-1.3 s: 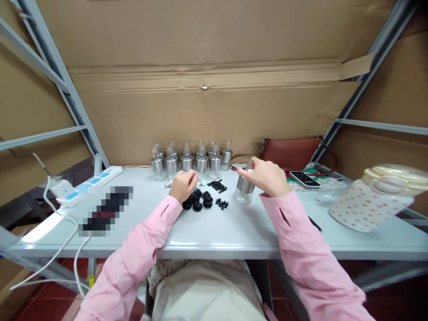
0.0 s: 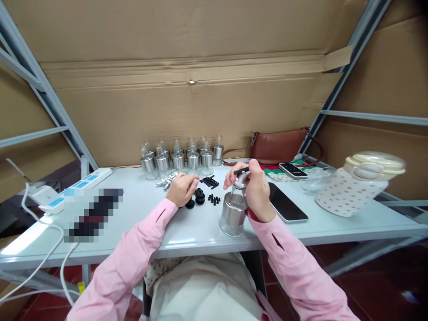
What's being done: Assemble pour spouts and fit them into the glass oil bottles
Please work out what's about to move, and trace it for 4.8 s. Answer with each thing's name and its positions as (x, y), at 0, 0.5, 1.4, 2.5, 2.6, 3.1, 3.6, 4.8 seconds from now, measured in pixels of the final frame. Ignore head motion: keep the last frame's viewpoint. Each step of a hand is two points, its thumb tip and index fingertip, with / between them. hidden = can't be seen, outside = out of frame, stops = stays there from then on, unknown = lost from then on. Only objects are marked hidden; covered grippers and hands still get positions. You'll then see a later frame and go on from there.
metal pour spout with black stopper: (242, 177) (239, 169) (223, 139) stops
glass oil bottle with steel sleeve: (234, 210) (236, 195) (221, 157) stops
left hand: (196, 182)/(201, 181) (191, 177)/(194, 179) (175, 167)/(178, 168) (183, 176)/(185, 176) (186, 177)/(187, 177) (195, 178)/(195, 171) (194, 180)/(197, 175) (196, 182)/(198, 175)
right hand: (255, 156)/(235, 179) (244, 150)/(233, 168) (220, 143)/(223, 138) (203, 172)/(204, 174) (202, 172)/(203, 174) (195, 174)/(201, 181) (198, 169)/(198, 173) (213, 198)/(211, 196)

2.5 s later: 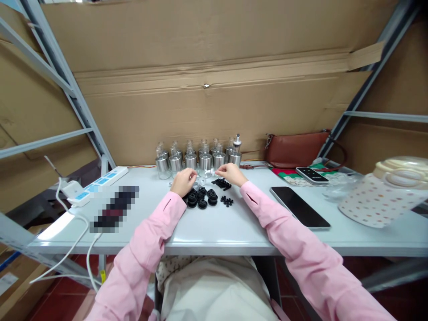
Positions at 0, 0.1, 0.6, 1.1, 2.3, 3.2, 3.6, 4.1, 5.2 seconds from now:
small black spout tip: hidden hidden hidden hidden (224, 195) (216, 169) stops
left hand: (195, 177)/(197, 177) (199, 177)/(199, 178) (208, 179)/(208, 172) (207, 180)/(210, 176) (209, 183)/(211, 176) (212, 187)/(215, 178) stops
right hand: (215, 173)/(216, 175) (214, 173)/(215, 175) (209, 175)/(214, 182) (211, 170)/(211, 174) (226, 199)/(223, 197) (217, 169)/(215, 170) stops

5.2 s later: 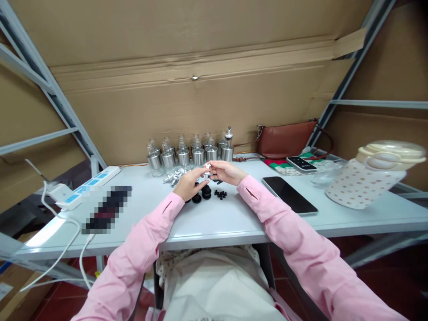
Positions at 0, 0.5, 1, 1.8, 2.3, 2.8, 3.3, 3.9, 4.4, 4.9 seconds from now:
silver metal pour spout: (207, 168) (205, 169) (188, 164) (188, 164) (194, 166) (204, 161) (216, 163) (215, 166) (211, 177) (212, 171)
round black stopper: hidden hidden hidden hidden hidden hidden hidden hidden (204, 190) (195, 174)
left hand: (208, 182)/(210, 171) (207, 180)/(207, 173) (192, 172)/(190, 165) (191, 171)/(190, 164) (194, 174)/(192, 167) (187, 173)/(192, 167) (203, 185)/(204, 183) (205, 188)/(208, 187) (203, 191)/(205, 190) (198, 176)/(193, 176)
right hand: (209, 162)/(206, 166) (215, 158)/(213, 158) unknown

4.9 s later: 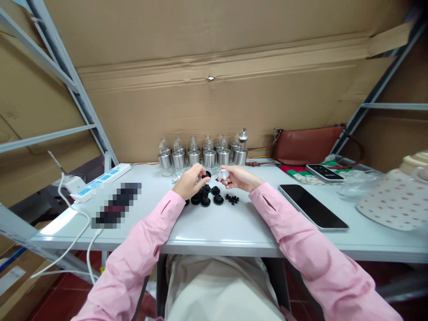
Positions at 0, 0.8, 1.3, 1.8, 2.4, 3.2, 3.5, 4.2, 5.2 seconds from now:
silver metal pour spout: (224, 174) (214, 169) (213, 169) (212, 171) (212, 172) (213, 173) (213, 173) (206, 170) (208, 171)
left hand: (209, 178)/(204, 177) (213, 181)/(211, 165) (213, 181)/(214, 165) (215, 184)/(213, 171) (216, 185)/(214, 170) (216, 183)/(212, 173) (216, 182)/(212, 174) (210, 176)/(208, 170) (206, 177)/(203, 181)
right hand: (220, 167)/(220, 174) (217, 165)/(218, 166) (215, 166)/(216, 166) (213, 168)/(214, 170) (212, 169)/(211, 172) (215, 171)/(218, 174) (215, 171)/(217, 173) (210, 176)/(210, 171) (211, 177)/(209, 171)

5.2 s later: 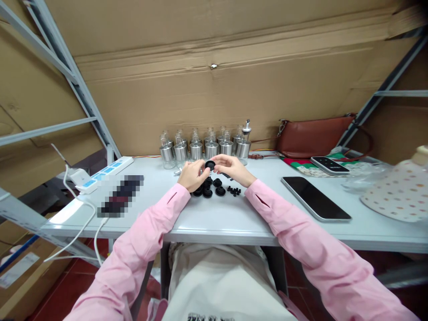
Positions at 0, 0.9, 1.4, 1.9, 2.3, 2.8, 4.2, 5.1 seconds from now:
round black stopper: (210, 166) (210, 169) (209, 169) (212, 163) (213, 166) (201, 172) (205, 172) (207, 174)
slim black spout cap: hidden hidden hidden hidden hidden (231, 169) (220, 165) (215, 163)
left hand: (208, 169)/(205, 173) (207, 173)/(203, 177) (207, 173)/(204, 174) (212, 170)/(212, 158) (214, 172)/(213, 162) (203, 171)/(211, 168) (205, 177)/(214, 158) (207, 177)/(216, 161)
right hand: (213, 168)/(211, 163) (213, 173)/(214, 168) (213, 174)/(215, 167) (214, 169)/(218, 161) (214, 171)/(213, 162) (233, 169)/(232, 169) (218, 161)/(220, 162) (216, 164)/(218, 163)

